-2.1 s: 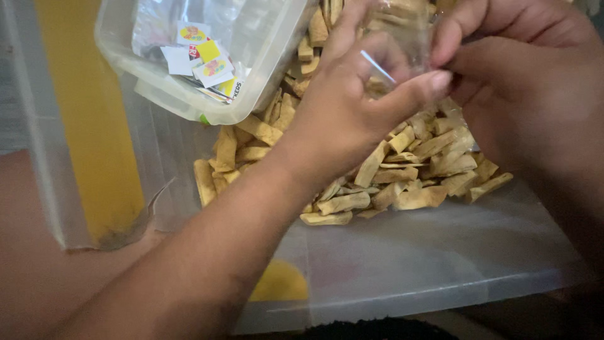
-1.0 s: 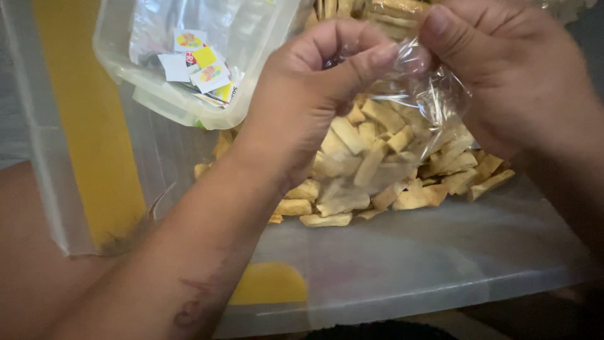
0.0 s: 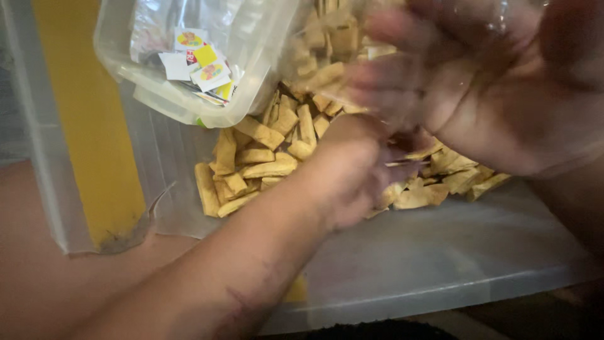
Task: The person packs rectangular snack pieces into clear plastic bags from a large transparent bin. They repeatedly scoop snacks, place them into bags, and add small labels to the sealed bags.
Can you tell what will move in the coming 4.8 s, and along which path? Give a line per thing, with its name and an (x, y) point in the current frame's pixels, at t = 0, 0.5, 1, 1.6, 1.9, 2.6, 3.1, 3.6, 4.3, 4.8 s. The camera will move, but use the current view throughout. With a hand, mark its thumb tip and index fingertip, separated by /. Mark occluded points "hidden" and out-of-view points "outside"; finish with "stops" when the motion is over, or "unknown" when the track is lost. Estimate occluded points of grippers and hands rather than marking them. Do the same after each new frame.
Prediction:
clear plastic bag: (396, 61) (362, 82) (375, 94) (385, 108) (370, 95) (359, 96) (371, 106) (384, 117) (339, 114) (338, 130)
left hand: (398, 109)/(419, 101) (328, 15)/(352, 35) (357, 53)/(361, 55) (393, 85)/(395, 82) (341, 61)/(352, 62) (354, 66)/(352, 72) (355, 77)/(356, 75) (370, 95)/(377, 95) (307, 78)/(320, 70) (326, 97)/(331, 88)
right hand: outside/(401, 19) (373, 165)/(323, 75) (372, 179)/(323, 101) (369, 188)/(328, 100) (372, 186)/(357, 130) (377, 190)/(354, 133) (375, 183)/(347, 121) (371, 184)/(325, 93) (459, 141)/(468, 133) (420, 188)/(459, 138)

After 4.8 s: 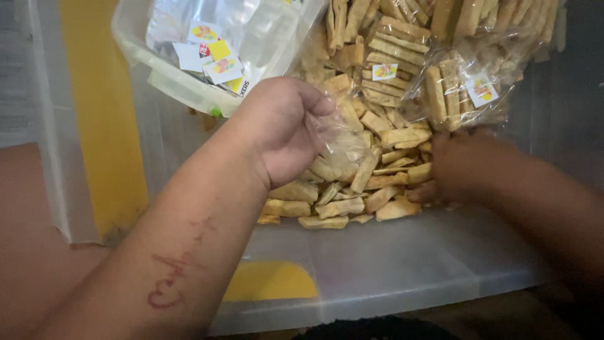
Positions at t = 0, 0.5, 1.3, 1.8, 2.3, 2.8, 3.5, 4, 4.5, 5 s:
clear plastic bag: (335, 132) (333, 138) (303, 156) (312, 157) (323, 156) (328, 150) (337, 155) (333, 162) (310, 171) (292, 176)
bunch of snack sticks: hidden hidden hidden (468, 136) (461, 175) (444, 203) (391, 169) (360, 162) (339, 162) (349, 180)
left hand: (326, 98)/(331, 90) (330, 118)/(343, 116) (308, 121)/(326, 120) (316, 121)/(332, 122) (321, 133)/(340, 118) (324, 121)/(343, 116) (318, 137)/(343, 120) (334, 151)/(332, 168) (318, 160)/(308, 171) (311, 150)/(310, 167)
right hand: (407, 194)/(446, 149) (374, 143)/(386, 128) (426, 173)/(403, 139) (483, 137)/(458, 127) (482, 180)/(476, 171) (463, 225)/(459, 202) (397, 190)/(389, 173) (355, 155)/(366, 170) (331, 161)/(336, 159) (360, 184)/(333, 171)

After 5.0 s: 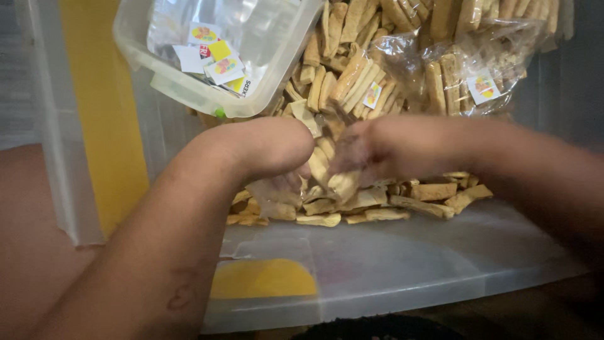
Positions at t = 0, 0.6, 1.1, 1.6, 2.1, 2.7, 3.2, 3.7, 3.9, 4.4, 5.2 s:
clear plastic bag: (288, 179) (351, 110) (353, 102) (368, 97) (375, 105) (398, 122) (411, 110) (408, 138) (375, 125) (366, 106) (355, 109)
bunch of snack sticks: (344, 182) (360, 196) (424, 129) (398, 119) (391, 119) (376, 119) (379, 112) (369, 156) (342, 137) (336, 126) (328, 130)
left hand: (306, 153)/(306, 170) (329, 71)/(353, 65) (319, 77)/(327, 57) (389, 95)/(389, 92) (376, 85)/(380, 90) (356, 75)/(371, 80) (364, 74)/(382, 92) (376, 118)/(388, 130) (348, 107)/(360, 114) (325, 94)/(346, 91) (320, 104)/(335, 94)
right hand: (355, 187)/(328, 174) (386, 204)/(350, 177) (431, 160)/(421, 140) (380, 135)/(388, 93) (376, 156)/(400, 105) (373, 154)/(379, 92) (416, 111)/(401, 97) (418, 147)/(402, 135) (433, 135)/(425, 138) (408, 188)/(396, 161) (453, 98)/(446, 100)

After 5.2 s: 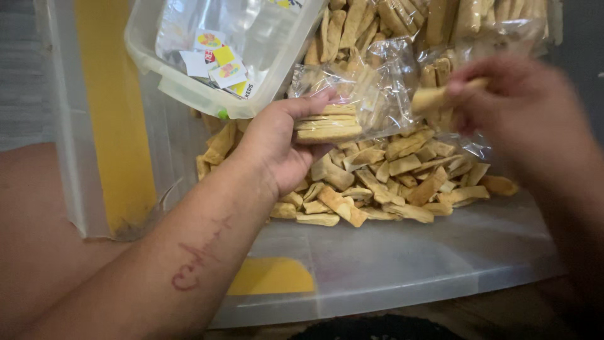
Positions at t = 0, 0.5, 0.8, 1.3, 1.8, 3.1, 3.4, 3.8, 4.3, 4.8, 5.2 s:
clear plastic bag: (354, 104) (369, 116) (387, 114) (391, 119) (378, 146) (356, 122) (349, 111) (348, 109) (374, 113) (373, 148) (348, 113)
bunch of snack sticks: (327, 125) (343, 135) (353, 135) (358, 141) (354, 164) (331, 142) (328, 135) (327, 133) (353, 135) (348, 168) (323, 140)
pale yellow snack stick: (444, 95) (413, 98) (406, 92) (391, 107) (369, 140) (338, 114) (333, 107) (328, 103) (358, 103) (357, 145) (326, 112)
golden brown snack stick: hidden hidden hidden hidden hidden hidden (425, 97) (441, 77) (410, 83) (364, 130) (330, 99)
left hand: (320, 99)/(335, 89) (336, 106)/(355, 103) (344, 107)/(363, 102) (351, 112)/(360, 108) (357, 117)/(366, 127) (326, 101)/(335, 105) (320, 96)/(330, 98) (318, 89)/(327, 93) (351, 88)/(360, 94) (360, 117)/(365, 122) (320, 92)/(330, 99)
right hand: (449, 94)/(442, 95) (437, 109)/(427, 86) (431, 104)/(438, 87) (406, 120)/(407, 94) (408, 141)/(387, 132) (421, 193)/(438, 191) (438, 109)/(425, 92) (462, 87)/(450, 73) (432, 97)/(417, 89) (433, 132)/(418, 135) (398, 217)/(401, 203)

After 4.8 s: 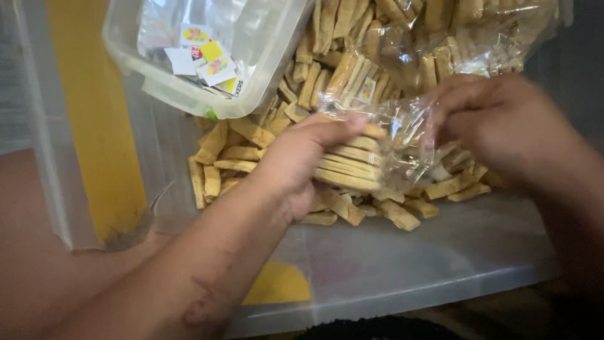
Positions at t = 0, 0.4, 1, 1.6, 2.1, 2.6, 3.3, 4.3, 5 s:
clear plastic bag: (373, 146) (347, 110) (357, 109) (391, 127) (346, 103) (350, 102) (367, 106) (394, 105) (374, 90)
bunch of snack sticks: (347, 167) (321, 138) (332, 137) (361, 160) (331, 131) (330, 133) (345, 133) (372, 142) (348, 129)
pale yellow snack stick: (357, 144) (325, 109) (333, 107) (365, 127) (327, 100) (327, 101) (342, 100) (371, 107) (345, 95)
golden brown snack stick: (363, 128) (328, 96) (335, 93) (373, 113) (329, 87) (327, 88) (342, 86) (368, 86) (349, 77)
pale yellow snack stick: hidden hidden (430, 80) (368, 97) (321, 74) (318, 77) (332, 74) (357, 70) (340, 50)
long thin snack stick: hidden hidden hidden hidden hidden (389, 144) (442, 74) (449, 63) (428, 78)
left hand: (359, 114)/(365, 119) (317, 89)/(328, 96) (328, 88)/(333, 92) (363, 91)/(381, 103) (320, 69)/(333, 81) (317, 70)/(331, 85) (333, 67)/(349, 83) (363, 73)/(379, 86) (352, 52)/(366, 63)
right hand: (435, 129)/(419, 132) (399, 217)/(402, 202) (448, 85)/(448, 73) (418, 114)/(405, 101) (401, 188)/(390, 189) (404, 155)/(408, 154) (464, 78)/(468, 63) (462, 57)/(477, 36) (459, 94)/(465, 79)

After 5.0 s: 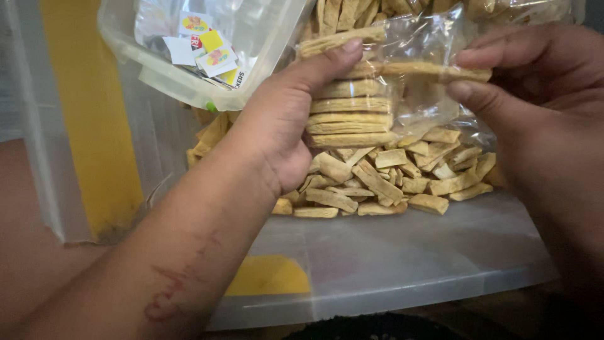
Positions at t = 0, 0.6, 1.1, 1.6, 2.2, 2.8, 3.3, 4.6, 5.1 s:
clear plastic bag: (377, 85) (384, 84) (386, 87) (409, 103) (420, 87) (406, 99) (392, 114) (354, 104) (356, 84)
bunch of snack sticks: (350, 126) (359, 123) (358, 125) (385, 141) (401, 133) (390, 137) (371, 157) (342, 140) (342, 124)
pale yellow snack stick: (347, 90) (356, 87) (358, 86) (395, 105) (420, 100) (408, 102) (388, 134) (350, 110) (346, 93)
golden brown snack stick: (351, 71) (358, 66) (363, 59) (380, 69) (398, 52) (384, 65) (381, 83) (325, 84) (318, 66)
pale yellow snack stick: (342, 42) (346, 39) (354, 44) (390, 51) (410, 30) (393, 48) (398, 69) (327, 70) (318, 52)
long thin snack stick: (434, 72) (450, 71) (438, 82) (434, 89) (396, 71) (386, 76) (386, 97) (327, 92) (320, 76)
left hand: (355, 44)/(369, 57) (358, 27)/(379, 54) (362, 45)/(386, 65) (417, 63)/(420, 91) (445, 73)/(440, 66) (413, 81)/(410, 74) (408, 98)/(394, 66) (347, 90)/(347, 80) (341, 71)/(333, 63)
right hand: (466, 89)/(473, 73) (468, 79)/(493, 59) (460, 96)/(482, 79) (431, 92)/(440, 71) (454, 66)/(471, 63) (439, 79)/(446, 70) (415, 121)/(406, 82) (389, 170)/(390, 161) (505, 24)/(491, 36)

